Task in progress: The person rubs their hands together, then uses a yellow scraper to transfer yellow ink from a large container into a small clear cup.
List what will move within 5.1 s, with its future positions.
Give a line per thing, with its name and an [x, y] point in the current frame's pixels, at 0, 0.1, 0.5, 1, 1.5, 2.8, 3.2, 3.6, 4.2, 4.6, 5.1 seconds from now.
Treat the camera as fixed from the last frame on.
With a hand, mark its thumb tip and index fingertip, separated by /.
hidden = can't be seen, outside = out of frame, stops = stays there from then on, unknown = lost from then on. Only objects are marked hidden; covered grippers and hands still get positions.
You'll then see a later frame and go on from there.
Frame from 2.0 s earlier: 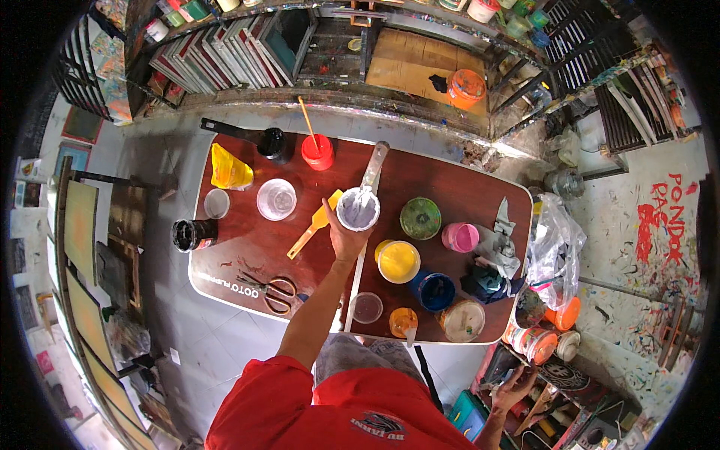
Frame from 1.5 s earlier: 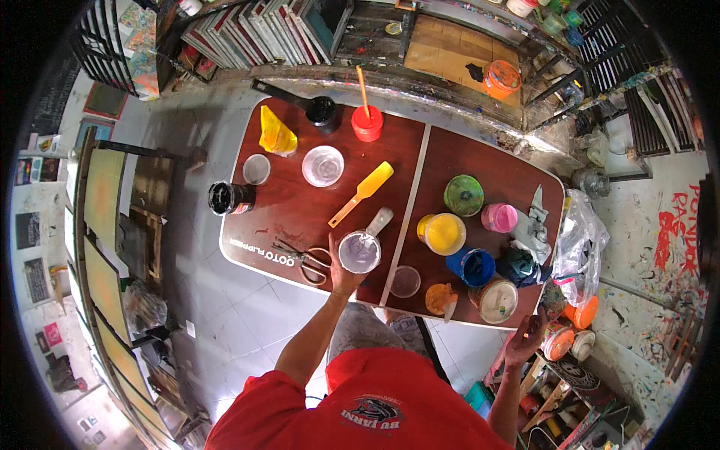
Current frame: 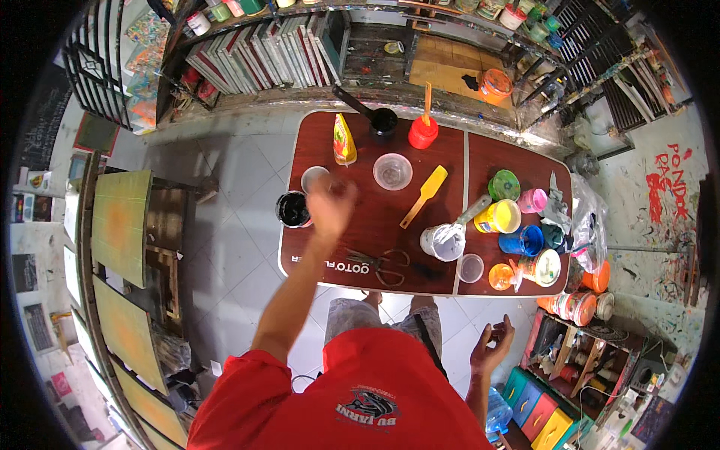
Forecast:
black ink jar: [295, 209] [295, 209] [295, 209] [295, 209] [295, 209] [299, 215] [299, 218] [300, 214] [326, 258] [347, 300] [376, 323]
translucent lid of black ink jar: [314, 179] [314, 179] [316, 185] [304, 165] [293, 201] [290, 212] [295, 210] [297, 209] [332, 252] [359, 303] [392, 324]
left hand: [357, 201]/[350, 200] [338, 171]/[330, 171] [329, 183]/[312, 165] [315, 166]/[301, 153] [306, 215]/[282, 195] [319, 217]/[289, 208] [318, 217]/[289, 205] [321, 215]/[292, 203] [347, 276]/[324, 246] [352, 311]/[346, 270] [382, 334]/[373, 289]
right hand: [491, 324]/[506, 314] [491, 327]/[507, 317] [485, 347]/[509, 334] [482, 347]/[504, 332] [481, 317]/[497, 297] [302, 228]/[280, 196] [309, 227]/[285, 196] [310, 223]/[289, 194] [328, 280]/[333, 232] [367, 331]/[336, 302] [368, 346]/[384, 299]

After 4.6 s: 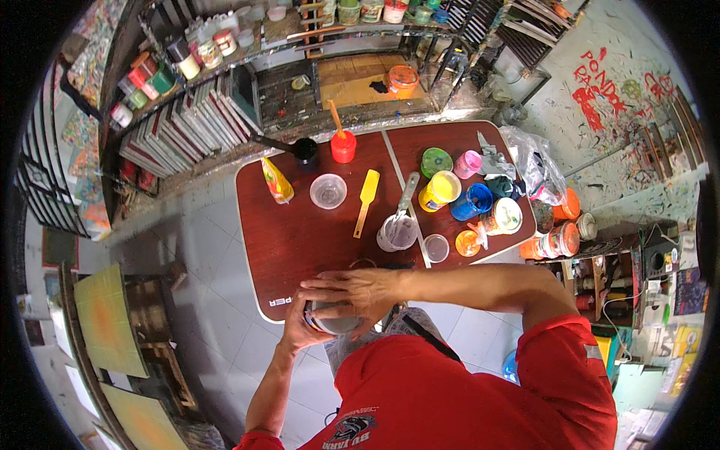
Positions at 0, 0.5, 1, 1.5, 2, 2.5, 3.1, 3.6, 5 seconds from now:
black ink jar: [325, 316] [361, 324] [394, 360] [390, 373] [406, 421] [256, 378] [233, 308] [338, 165] [401, 142]
translucent lid of black ink jar: [335, 313] [374, 318] [414, 359] [399, 364] [426, 422] [237, 371] [229, 302] [331, 152] [405, 134]
left hand: [338, 328]/[316, 292] [371, 335]/[343, 297] [386, 364]/[367, 329] [398, 389]/[394, 348] [397, 424]/[389, 383] [272, 390]/[249, 370] [253, 318]/[225, 301] [359, 176]/[328, 158] [318, 214]/[321, 227]
right hand: [355, 336]/[311, 317] [357, 346]/[350, 296] [397, 382]/[388, 360] [425, 403]/[414, 401] [415, 434]/[400, 430] [348, 326]/[350, 316] [416, 315]/[426, 308] [451, 268]/[459, 254] [433, 205]/[435, 173]

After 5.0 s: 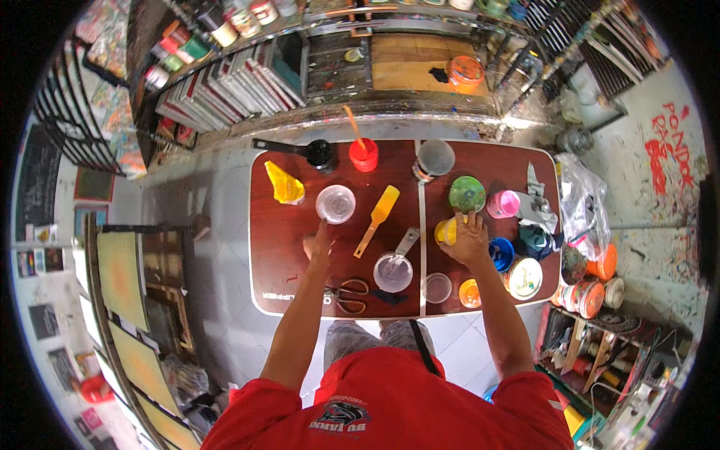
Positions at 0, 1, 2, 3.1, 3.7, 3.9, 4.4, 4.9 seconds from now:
small clear plastic cup: [335, 204] [303, 254] stops
large yellow ink jar: [451, 232] [404, 330] [269, 361] [250, 346] [222, 334] [219, 334] [215, 292] [201, 281]
translucent lid of yellow ink jar: [460, 232] [419, 332] [259, 372] [436, 251] stops
yellow scraper: [378, 218] [378, 218] [378, 218] [378, 218] [382, 213] [387, 213] [276, 268] [199, 292]
left hand: [326, 220]/[327, 234] [299, 268]/[301, 274] [275, 316]/[300, 321] [246, 338]/[259, 317] [214, 324]/[229, 306] [207, 327]/[221, 309] [192, 287]/[210, 272] [173, 268]/[193, 258]
right hand: [446, 245]/[458, 210] [404, 347]/[414, 298] [279, 398]/[243, 386] [442, 246]/[452, 234] [369, 225]/[392, 222] [380, 222]/[393, 220] [298, 293]/[304, 283] [260, 314]/[238, 294]

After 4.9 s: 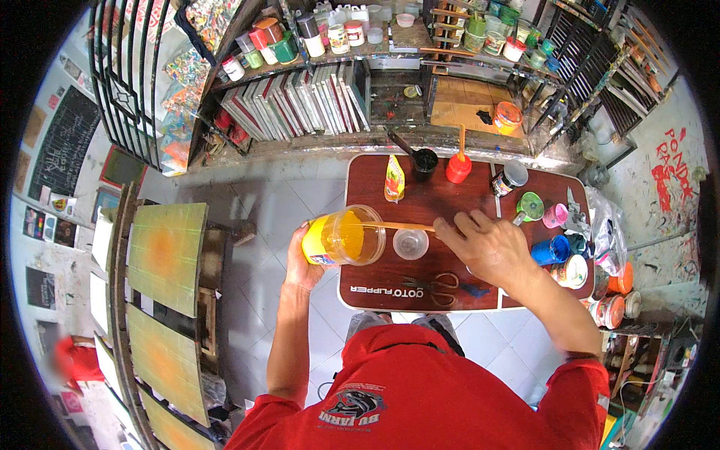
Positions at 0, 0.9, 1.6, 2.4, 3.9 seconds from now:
large yellow ink jar: [341, 237] [325, 246] [327, 237] [324, 245] [371, 244]
yellow scraper: [388, 225] [389, 241] [375, 270] [366, 281] [422, 260]
left hand: [300, 222]/[327, 217] [293, 219]/[312, 206] [302, 203]/[311, 184] [285, 226]/[298, 195] [339, 228]/[340, 216]
right hand: [460, 243]/[444, 224] [421, 245]/[416, 236] [387, 273]/[374, 284] [385, 283]/[369, 299] [435, 268]/[432, 268]

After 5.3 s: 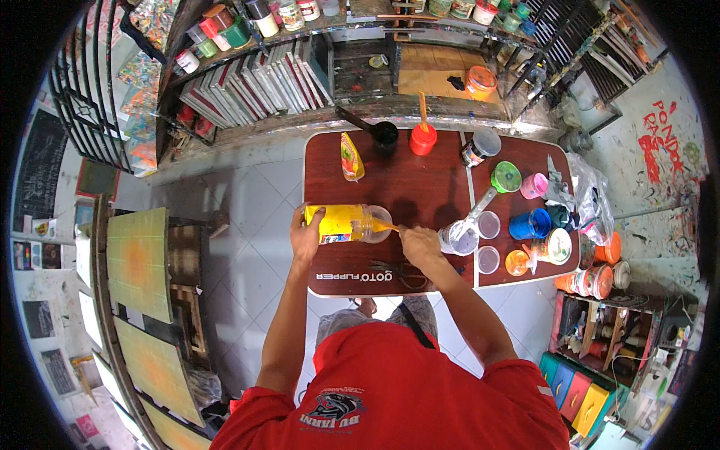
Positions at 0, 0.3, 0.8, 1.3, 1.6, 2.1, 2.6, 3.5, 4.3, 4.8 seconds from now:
yellow scraper: [382, 227] [387, 227] [387, 231] [393, 234] [397, 237] [405, 243] [410, 246] [396, 247] [413, 254] [399, 236]
left hand: [322, 210]/[311, 204] [329, 206]/[318, 201] [341, 206]/[326, 201] [341, 208]/[325, 199] [339, 207]/[323, 199] [340, 207]/[325, 200] [342, 209]/[326, 201] [336, 209]/[323, 201] stops
right hand: [403, 234]/[404, 231] [400, 241]/[399, 230] [400, 251]/[401, 235] [411, 254]/[411, 241] [416, 255]/[414, 242] [425, 261]/[424, 247] [433, 269]/[431, 253] [412, 257]/[415, 269] [428, 264]/[434, 269] [418, 262]/[415, 244]

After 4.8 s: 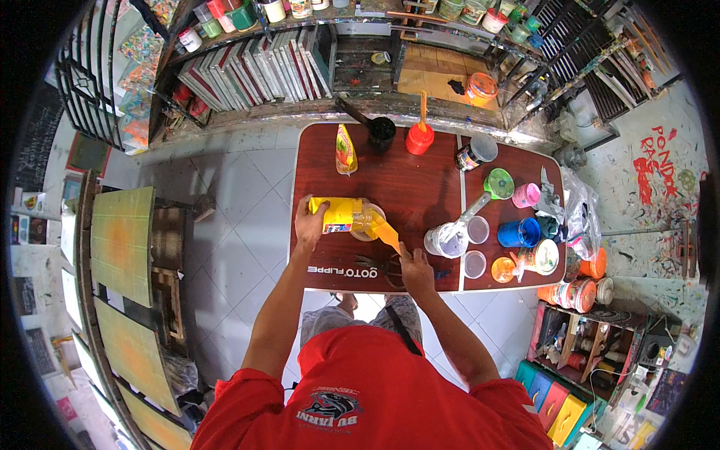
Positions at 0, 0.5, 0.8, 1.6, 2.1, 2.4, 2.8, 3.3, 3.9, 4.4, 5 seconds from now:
large yellow ink jar: [340, 215] [341, 214] [339, 214] [339, 215] [326, 219] [325, 222] [324, 220] [322, 180] [341, 177] stops
yellow scraper: [387, 233] [394, 239] [397, 247] [408, 245] [394, 232] [388, 236] [372, 215] [389, 183] [400, 198] [378, 211] [369, 219]
left hand: [325, 203]/[314, 195] [326, 203]/[315, 195] [325, 202]/[314, 195] [322, 205]/[318, 199] [296, 213]/[309, 211] [294, 215]/[312, 212] [294, 205]/[311, 202] [291, 151]/[305, 150] [319, 143]/[330, 149] [323, 143]/[331, 143] [310, 146]/[333, 136]
right hand: [405, 261]/[403, 242] [414, 269]/[411, 250] [417, 276]/[415, 257] [428, 277]/[426, 262] [420, 260]/[414, 265] [426, 268]/[427, 251] [430, 234]/[408, 208] [433, 214]/[428, 190] [424, 220]/[420, 209] [401, 228]/[393, 233] [397, 234]/[388, 240]

